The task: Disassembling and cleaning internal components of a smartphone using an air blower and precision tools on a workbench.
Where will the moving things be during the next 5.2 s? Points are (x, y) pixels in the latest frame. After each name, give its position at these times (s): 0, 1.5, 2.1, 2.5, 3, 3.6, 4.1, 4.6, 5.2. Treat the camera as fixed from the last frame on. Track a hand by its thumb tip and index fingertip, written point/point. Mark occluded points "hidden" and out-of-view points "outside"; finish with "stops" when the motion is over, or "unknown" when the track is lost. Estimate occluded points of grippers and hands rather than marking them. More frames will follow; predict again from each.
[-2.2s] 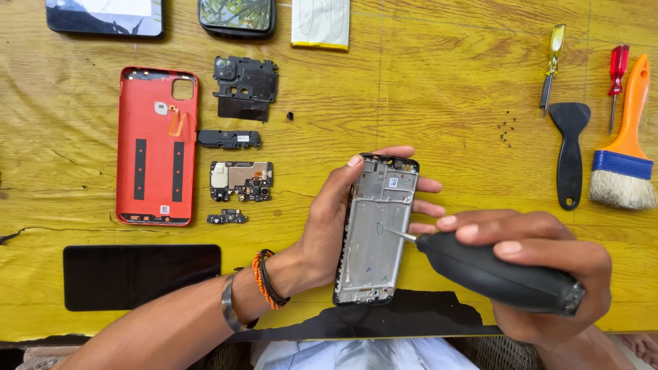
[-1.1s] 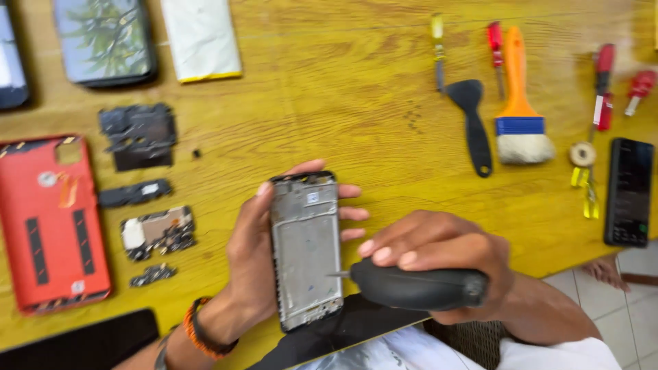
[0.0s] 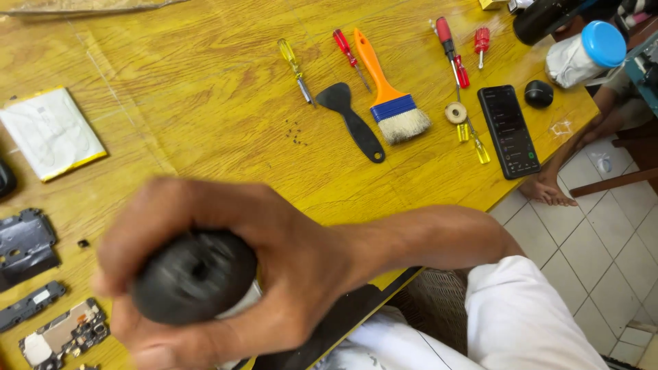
black rubber air blower: (195, 277) (136, 252) (136, 251) (99, 186) (123, 262) (97, 273) (101, 292) (81, 314) outside
gray metal phone midframe: (243, 303) (205, 295) (205, 294) (204, 296) (205, 294) (214, 291) (214, 292) (214, 288) (224, 299)
left hand: (178, 255)/(178, 236) (132, 248)/(194, 205) (134, 247)/(194, 204) (131, 250)/(195, 205) (133, 248)/(194, 207) (141, 246)/(194, 209) (149, 241)/(183, 244) (149, 241)/(184, 236) (179, 248)/(200, 208)
right hand: (202, 324)/(174, 263) (88, 232)/(139, 238) (77, 217)/(131, 232) (75, 211)/(71, 130) (55, 187)/(119, 250) (66, 196)/(90, 272) (56, 217)/(89, 287) (42, 241)/(80, 307) unknown

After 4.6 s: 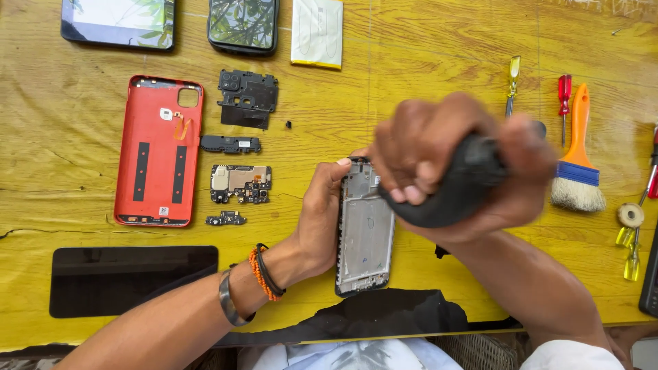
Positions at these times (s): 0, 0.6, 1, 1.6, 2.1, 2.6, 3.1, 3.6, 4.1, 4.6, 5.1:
black rubber air blower: (454, 187) (506, 243) (476, 235) (449, 241) (425, 258) (428, 281) (430, 266) (422, 304) (558, 297) (613, 220) (527, 165)
gray metal phone midframe: (366, 228) (384, 241) (386, 240) (385, 247) (387, 259) (392, 255) (388, 269) (389, 229) (392, 235) (388, 227) (425, 228)
left hand: (346, 160)/(367, 173) (388, 180)/(404, 159) (385, 179)/(403, 159) (377, 180)/(399, 157) (384, 180)/(401, 157) (387, 180)/(403, 161) (390, 180)/(404, 161) (392, 182)/(402, 159) (400, 184)/(402, 160) (411, 182)/(392, 161) (455, 211)/(461, 161)
right hand: (517, 121)/(438, 181) (608, 182)/(462, 245) (540, 159)/(441, 237) (495, 169)/(416, 247) (453, 220)/(395, 276) (432, 252)/(400, 290) (451, 217)/(400, 282) (427, 276)/(404, 318) (512, 280)/(554, 270) outside/(622, 167) (548, 179)/(564, 123)

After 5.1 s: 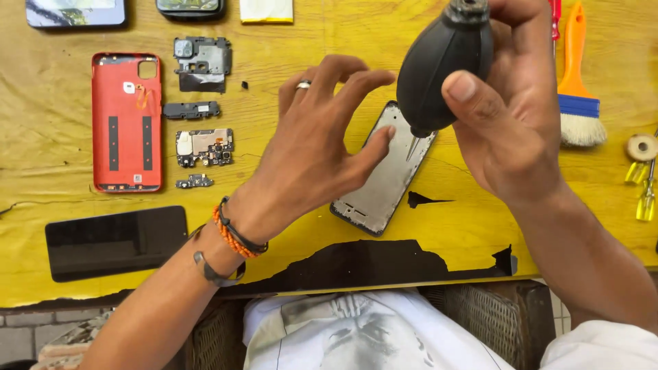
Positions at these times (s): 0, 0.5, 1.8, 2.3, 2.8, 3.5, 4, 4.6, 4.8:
black rubber air blower: (442, 72) (481, 56) (338, 48) (321, 31) (317, 27) (313, 23) (333, 56) (335, 78) (329, 101)
gray metal phone midframe: (385, 171) (361, 123) (350, 127) stops
left hand: (393, 141)/(392, 86) (403, 163)/(364, 83) outside/(330, 31) outside/(322, 6) outside/(318, 1) outside/(309, 9) (332, 3)/(330, 32) (328, 27)/(335, 50) (331, 43)/(328, 68)
right hand: (458, 80)/(480, 17) (491, 73)/(530, 0) (391, 152)/(401, 114) (358, 184)/(393, 122) (360, 180)/(394, 121) (361, 180)/(394, 123) (362, 180)/(395, 121) (366, 200)/(388, 125) (368, 202)/(389, 124)

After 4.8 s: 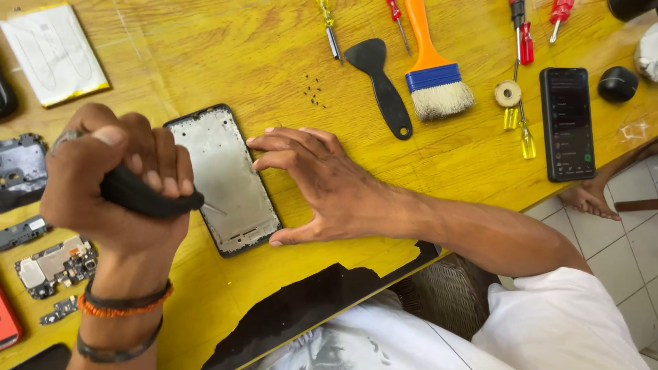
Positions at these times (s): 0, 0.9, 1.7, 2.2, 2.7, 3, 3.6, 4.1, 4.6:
black rubber air blower: (144, 195) (123, 205) (123, 193) (105, 176) (73, 152) (82, 157) (98, 118) (115, 99) (138, 80)
left hand: (109, 134)/(124, 161) (114, 153)/(115, 179) (99, 138)/(129, 151) (128, 128)/(131, 150) (100, 120)/(122, 141) (108, 119)/(116, 150) (130, 83)/(138, 116) (141, 65)/(153, 93) (164, 40)/(150, 77)

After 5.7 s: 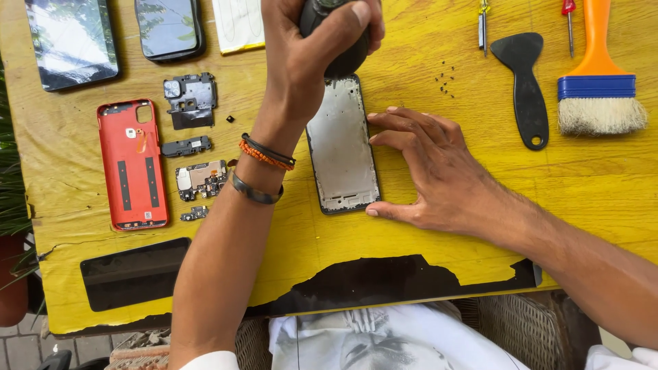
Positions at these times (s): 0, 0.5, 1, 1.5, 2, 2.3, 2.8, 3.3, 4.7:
black rubber air blower: (337, 39) (321, 46) (298, 148) (293, 161) (304, 163) (305, 164) (326, 167) (334, 157) (327, 104)
left hand: (362, 10)/(364, 24) (355, 17)/(346, 38) (323, 113)/(321, 138) (283, 107)/(291, 143) (298, 112)/(298, 146) (293, 113)/(305, 142) (326, 119)/(319, 151) (330, 111)/(343, 140) (326, 49)/(318, 84)
right hand: (370, 215)/(374, 142) (371, 216)/(374, 143) (369, 216)/(373, 143) (371, 214)/(373, 144) (371, 216)/(372, 144) (370, 215)/(371, 144) (373, 229)/(372, 147) stops

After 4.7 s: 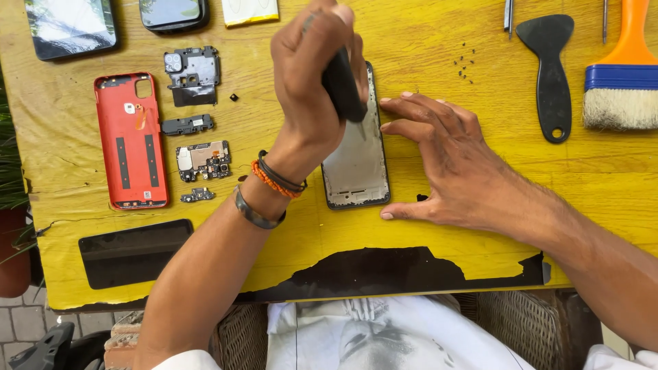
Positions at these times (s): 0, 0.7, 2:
black rubber air blower: (342, 82) (334, 34) (387, 71)
left hand: (345, 19)/(333, 61) outside/(342, 0) outside/(403, 20)
right hand: (383, 221)/(386, 129) (385, 222)/(387, 130) (411, 177)/(447, 95)

